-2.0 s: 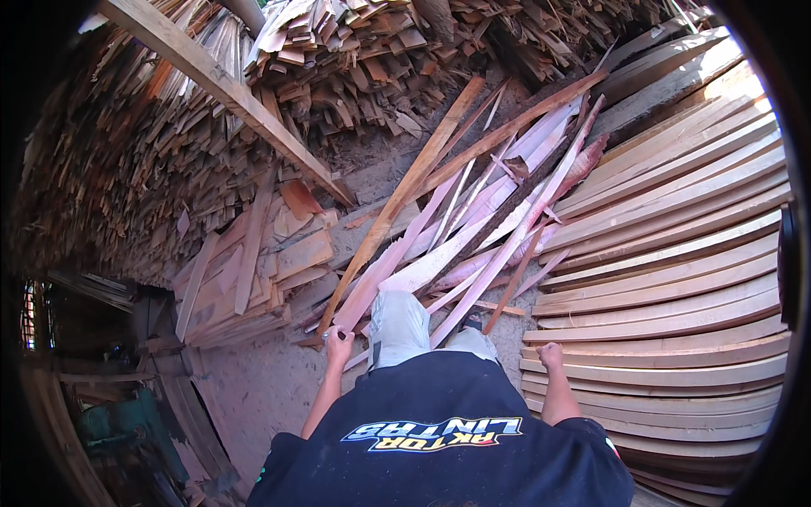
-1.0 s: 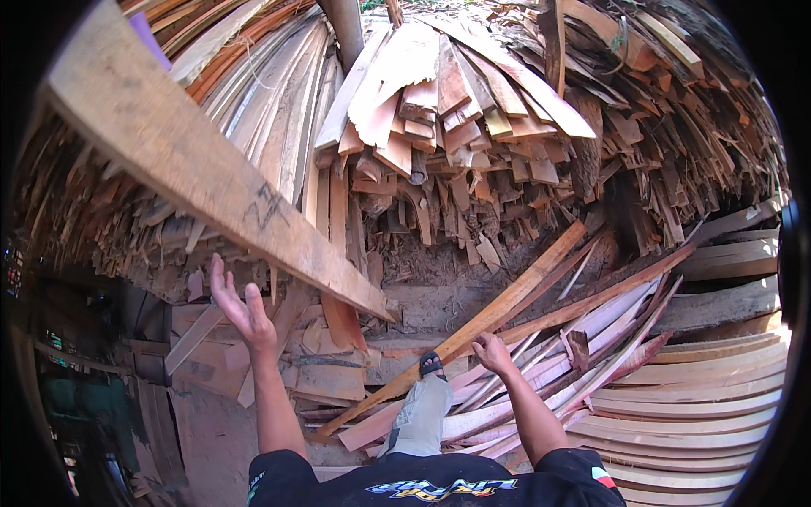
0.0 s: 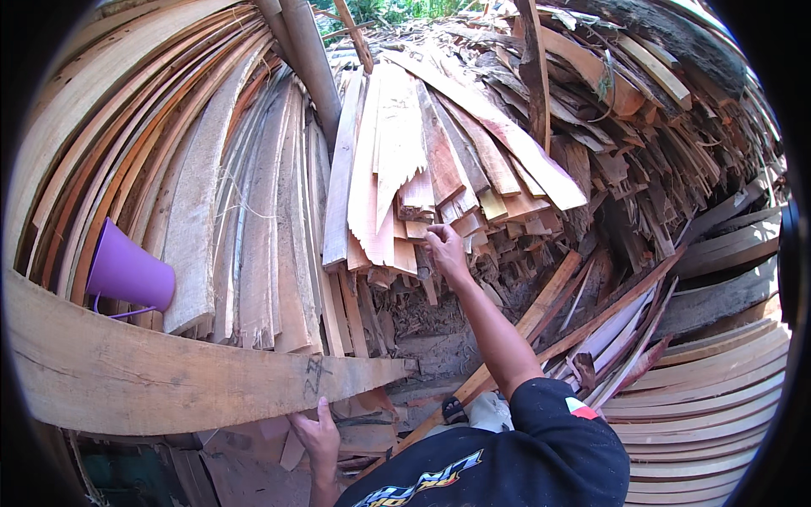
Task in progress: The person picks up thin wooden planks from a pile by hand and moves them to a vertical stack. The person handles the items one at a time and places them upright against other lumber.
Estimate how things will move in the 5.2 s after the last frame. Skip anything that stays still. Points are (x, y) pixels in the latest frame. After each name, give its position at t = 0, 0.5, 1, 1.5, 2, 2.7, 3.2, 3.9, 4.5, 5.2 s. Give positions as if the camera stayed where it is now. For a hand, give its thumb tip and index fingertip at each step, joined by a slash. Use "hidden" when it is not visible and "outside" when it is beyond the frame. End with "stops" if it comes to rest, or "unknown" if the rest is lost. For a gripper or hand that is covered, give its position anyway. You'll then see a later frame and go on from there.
tan plank with jagged pointed end: (400, 127) (405, 122) (442, 90) (426, 107) (417, 191) (412, 205) (412, 250) (400, 305) (403, 333) (424, 353)
left hand: (322, 402)/(291, 394) (328, 401)/(301, 395) (334, 402)/(306, 395) (333, 402)/(305, 395) (334, 401)/(304, 391) (400, 374)/(414, 369) (379, 445)/(385, 436) outside/(372, 492) outside (381, 486)/(363, 481)
right hand: (425, 236)/(425, 234) (387, 196)/(382, 207) (505, 118)/(496, 119) (446, 150)/(434, 159) (405, 359)/(405, 366) (448, 241)/(442, 253) (427, 326)/(429, 317) (411, 439)/(416, 425) (431, 314)/(419, 314) (432, 415)/(428, 409)

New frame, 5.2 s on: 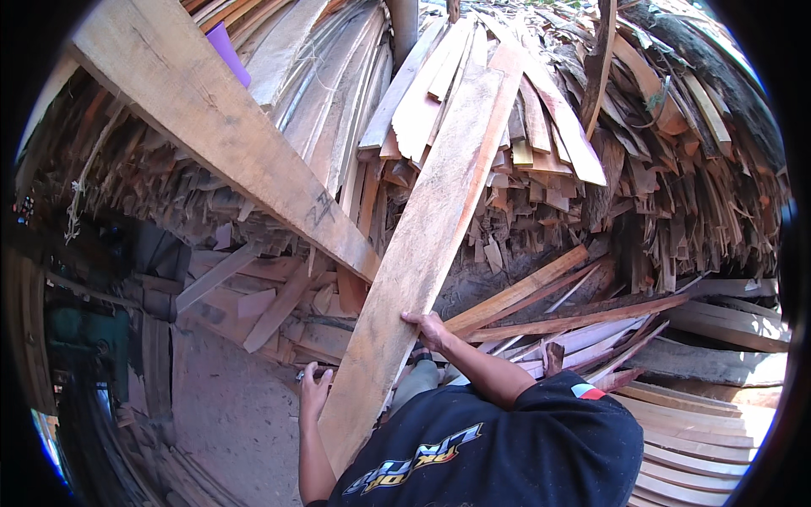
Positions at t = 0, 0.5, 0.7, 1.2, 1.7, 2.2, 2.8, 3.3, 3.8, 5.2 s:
tan plank with jagged pointed end: (416, 260) (419, 255) (427, 259) (436, 263) (436, 277) (410, 340) (353, 403) (304, 414) (199, 395) (169, 293)
left hand: (330, 374)/(315, 366) (373, 349)/(359, 349) (375, 356)/(361, 354) (360, 381)/(353, 377) (358, 386)/(348, 383) (363, 403)/(350, 398) (338, 418)/(326, 418) (290, 427)/(281, 424) (269, 484)/(268, 484) (225, 452)/(228, 452)
right hand: (403, 314)/(401, 311) (436, 279)/(432, 277) (442, 253)/(431, 256) (432, 285)/(424, 280) (439, 283)/(433, 278) (454, 305)/(438, 292) (434, 346)/(415, 327) (337, 402)/(328, 383) (206, 398)/(205, 380) (169, 293)/(175, 283)

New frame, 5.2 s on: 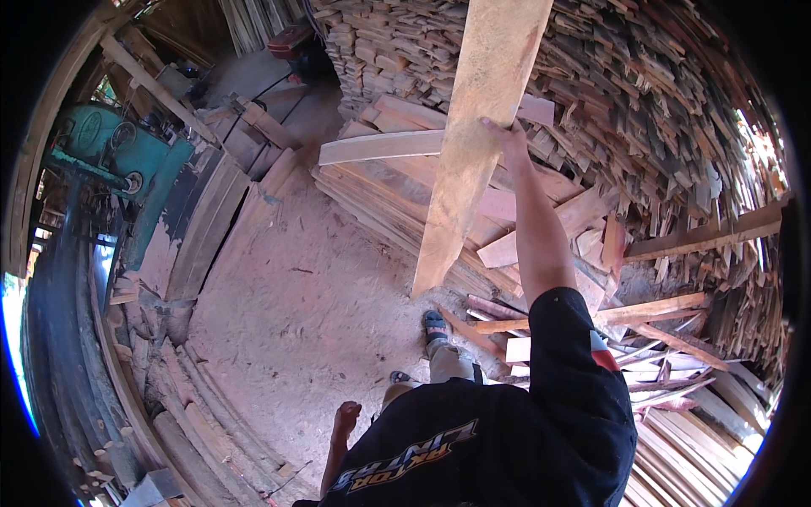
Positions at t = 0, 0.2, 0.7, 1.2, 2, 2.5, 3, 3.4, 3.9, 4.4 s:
tan plank with jagged pointed end: (479, 120) (480, 125) (484, 129) (476, 138) stops
left hand: (357, 406)/(355, 405) (346, 401)/(343, 399) (336, 406)/(337, 403) (309, 389)/(309, 384) (369, 361)/(370, 353) (384, 408)/(382, 398) (428, 422)/(425, 412) (447, 393)/(442, 384) (477, 391)/(472, 382) (593, 400)/(589, 389)
right hand: (484, 120)/(490, 114) (486, 125)/(494, 119) (476, 156)/(521, 138) (465, 427)/(470, 426) (445, 462)/(444, 463) (475, 480)/(474, 482) (485, 494)/(486, 494) (506, 488)/(506, 488) (520, 481)/(521, 480) (586, 460)/(584, 463)

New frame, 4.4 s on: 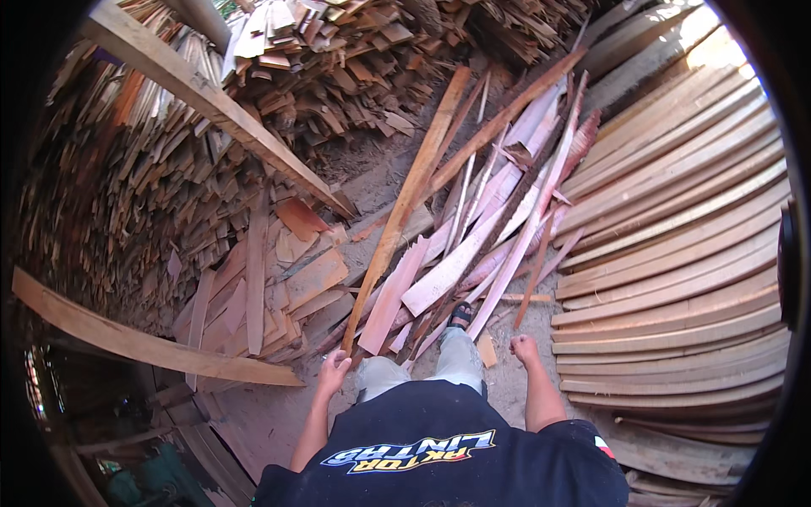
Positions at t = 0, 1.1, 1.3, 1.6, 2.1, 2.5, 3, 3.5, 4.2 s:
pink plank with orange edge: (253, 32) (253, 32) (253, 32) (253, 32) (237, 31) (235, 5) outside (224, 23) (239, 89)
left hand: (349, 361)/(344, 354) (212, 138)/(191, 130) (187, 92)/(157, 92) (195, 106)/(157, 110) (203, 115)/(163, 114) (206, 119)/(169, 117) (206, 112)/(168, 111) (236, 100)/(209, 98) (279, 182)/(284, 178)
right hand: (511, 341)/(513, 345) (457, 237)/(462, 238) (393, 173)/(398, 173) (271, 85)/(280, 76) (253, 70)/(256, 63) (256, 10)/(264, 13) outside (266, 61)/(259, 55) (310, 218)/(304, 200)

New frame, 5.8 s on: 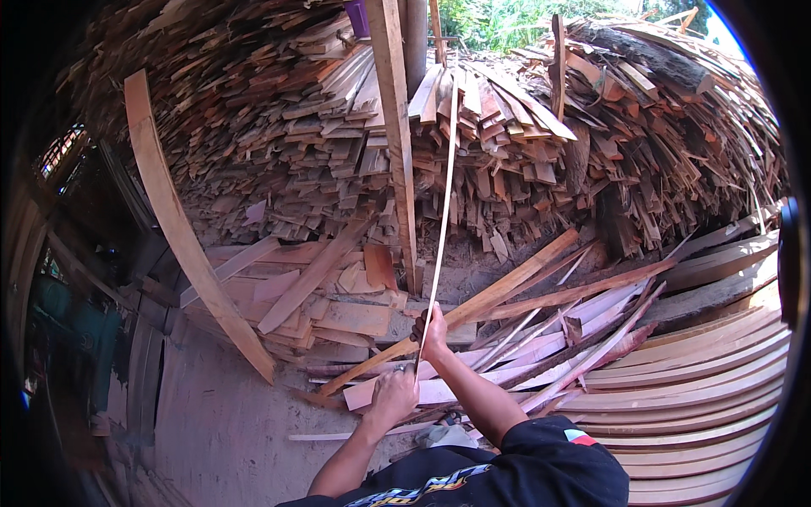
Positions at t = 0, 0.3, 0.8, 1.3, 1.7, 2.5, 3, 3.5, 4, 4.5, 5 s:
pink plank with orange edge: (442, 241) (399, 295) (372, 354) (331, 410) (352, 391) outside outside outside outside (137, 449) (107, 355)
left hand: (414, 380)/(408, 377) (356, 450)/(353, 447) (318, 503)/(314, 496) (305, 460)/(283, 448) (312, 456)/(316, 463) outside outside/(249, 500) outside outside (134, 468)/(131, 458) (118, 388)/(118, 378)
right hand: (434, 304)/(420, 315) (383, 371)/(375, 373) (408, 313)/(405, 309) (371, 390)/(368, 378) (367, 433)/(362, 425) (360, 452)/(361, 435) (287, 473)/(284, 466) (284, 494)/(284, 503) (350, 462)/(352, 460) (458, 466)/(461, 466) (353, 424)/(356, 422)

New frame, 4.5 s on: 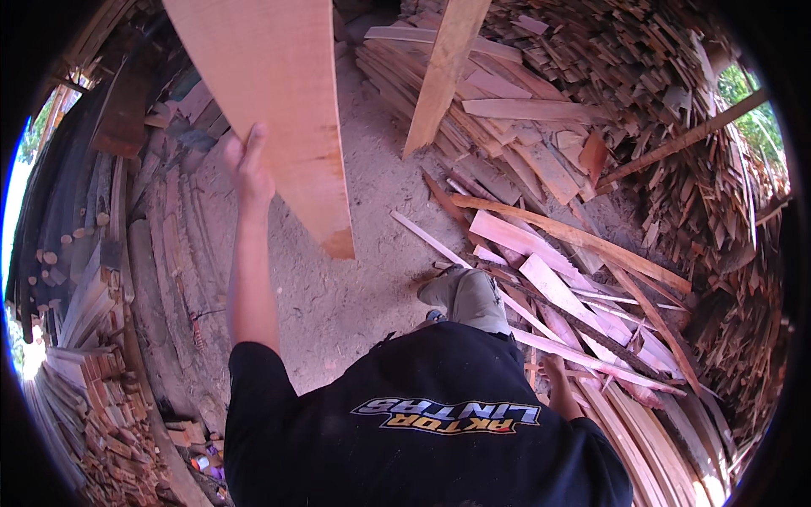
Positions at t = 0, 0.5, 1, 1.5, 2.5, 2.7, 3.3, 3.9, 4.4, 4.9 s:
pink plank with orange edge: (281, 108) outside outside outside (470, 1) outside stops
left hand: (257, 128)/(259, 113) (327, 22)/(329, 17) outside outside (455, 16)/(447, 4) (452, 103)/(452, 94) (507, 191)/(505, 188) (488, 216)/(485, 213) (500, 234)/(493, 230) (599, 197)/(596, 194)
right hand: (541, 357)/(540, 358) (519, 252)/(518, 253) (514, 311)/(510, 313) (493, 249)/(493, 254) (460, 259)/(459, 264) (447, 278)/(445, 282) (479, 343)/(475, 344) (475, 357)/(470, 358) (533, 365)/(528, 366) (585, 358)/(584, 357)

